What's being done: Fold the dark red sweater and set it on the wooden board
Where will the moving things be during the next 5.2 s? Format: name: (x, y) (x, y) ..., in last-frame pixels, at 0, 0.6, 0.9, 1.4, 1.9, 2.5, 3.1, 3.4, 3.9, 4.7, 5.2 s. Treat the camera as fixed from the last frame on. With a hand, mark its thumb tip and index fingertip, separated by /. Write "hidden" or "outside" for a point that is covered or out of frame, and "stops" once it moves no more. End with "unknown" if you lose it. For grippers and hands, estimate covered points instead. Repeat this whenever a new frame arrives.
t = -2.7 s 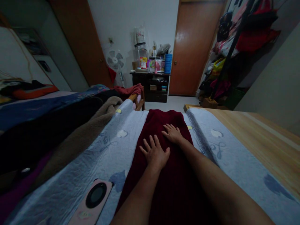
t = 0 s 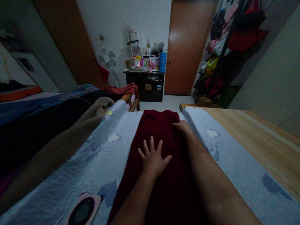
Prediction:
left hand: (170, 156)/(161, 141) (175, 163)/(173, 148) (176, 165)/(173, 149) (177, 165)/(174, 149) unknown
right hand: (174, 124)/(176, 124) (176, 121)/(176, 119) (174, 115)/(173, 119) (176, 116)/(176, 116) (165, 124)/(168, 120) (166, 124)/(168, 120) (165, 124)/(169, 118) (166, 127)/(168, 123) (170, 137)/(170, 132) (176, 164)/(173, 150) (179, 144)/(180, 135)

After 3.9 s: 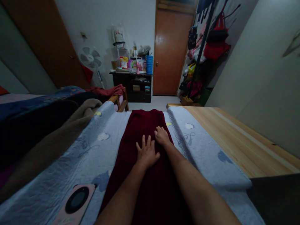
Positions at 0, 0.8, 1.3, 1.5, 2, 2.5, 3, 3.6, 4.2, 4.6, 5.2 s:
left hand: (159, 153)/(154, 141) (154, 138)/(155, 136) (157, 138)/(157, 132) (156, 138)/(156, 132) (155, 138)/(155, 132) (155, 138)/(156, 132) (156, 142)/(154, 134) (157, 221)/(153, 189) outside/(148, 219) outside/(142, 223) outside
right hand: (155, 132)/(156, 128) (159, 152)/(158, 142) (163, 137)/(164, 129) (160, 133)/(162, 126) (158, 133)/(160, 127) (155, 160)/(161, 146) (157, 189)/(159, 168) (163, 216)/(160, 189) outside/(150, 206) outside/(151, 206) outside

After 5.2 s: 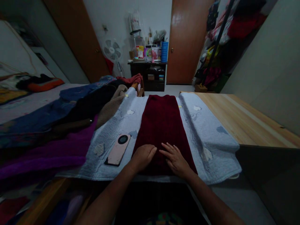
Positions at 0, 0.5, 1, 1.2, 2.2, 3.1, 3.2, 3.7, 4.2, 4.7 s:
left hand: (156, 148)/(157, 152) (156, 140)/(154, 130) (158, 123)/(153, 117) (163, 118)/(160, 111) (165, 119)/(162, 112) (165, 119)/(162, 112) (165, 121)/(162, 114) (165, 141)/(165, 131) (164, 140)/(165, 131) (164, 146)/(165, 134)
right hand: (170, 160)/(159, 151) (165, 161)/(159, 152) (163, 162)/(159, 152) (163, 162)/(159, 151) (164, 163)/(159, 150) (164, 164)/(158, 153) (164, 163)/(158, 153) (163, 163)/(158, 155) (157, 165)/(157, 158) (163, 169)/(158, 162)

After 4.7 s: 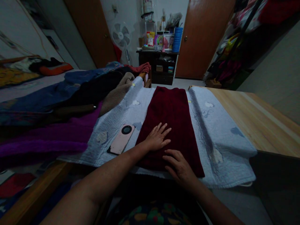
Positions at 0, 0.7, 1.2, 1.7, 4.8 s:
dark red sweater: (169, 124) (169, 124) (168, 122) (169, 124) (171, 109)
left hand: (170, 141)/(171, 129) (163, 146)/(164, 145) (161, 170)/(165, 148) (158, 158)/(163, 152) unknown
right hand: (167, 166)/(162, 158) (167, 170)/(159, 153) (170, 157)/(162, 146) (170, 158)/(163, 148) (173, 93)/(170, 93)

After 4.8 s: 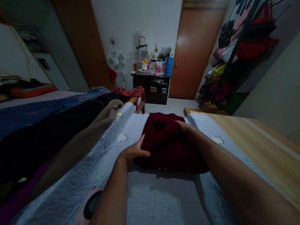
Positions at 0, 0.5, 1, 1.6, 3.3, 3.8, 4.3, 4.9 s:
dark red sweater: (169, 144) (170, 144) (170, 145) (170, 144) (168, 132) stops
right hand: (171, 129)/(168, 127) (189, 135)/(194, 129) (196, 149)/(192, 148) (192, 148)/(187, 143) (183, 121)/(182, 120) (183, 117)/(183, 114) (182, 119)/(181, 115) (170, 121)/(170, 115)

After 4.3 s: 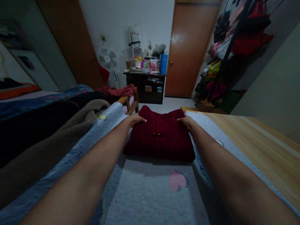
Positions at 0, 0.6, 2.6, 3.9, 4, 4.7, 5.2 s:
dark red sweater: (160, 134) (161, 134) (166, 153) outside outside outside outside
left hand: (147, 119)/(148, 115) (154, 124)/(155, 120) (139, 137)/(140, 123) outside outside (121, 188)/(121, 170) (143, 190)/(146, 169)
right hand: (177, 120)/(176, 116) (163, 123)/(163, 116) (193, 142)/(188, 138) outside outside outside/(142, 218) outside/(144, 206)

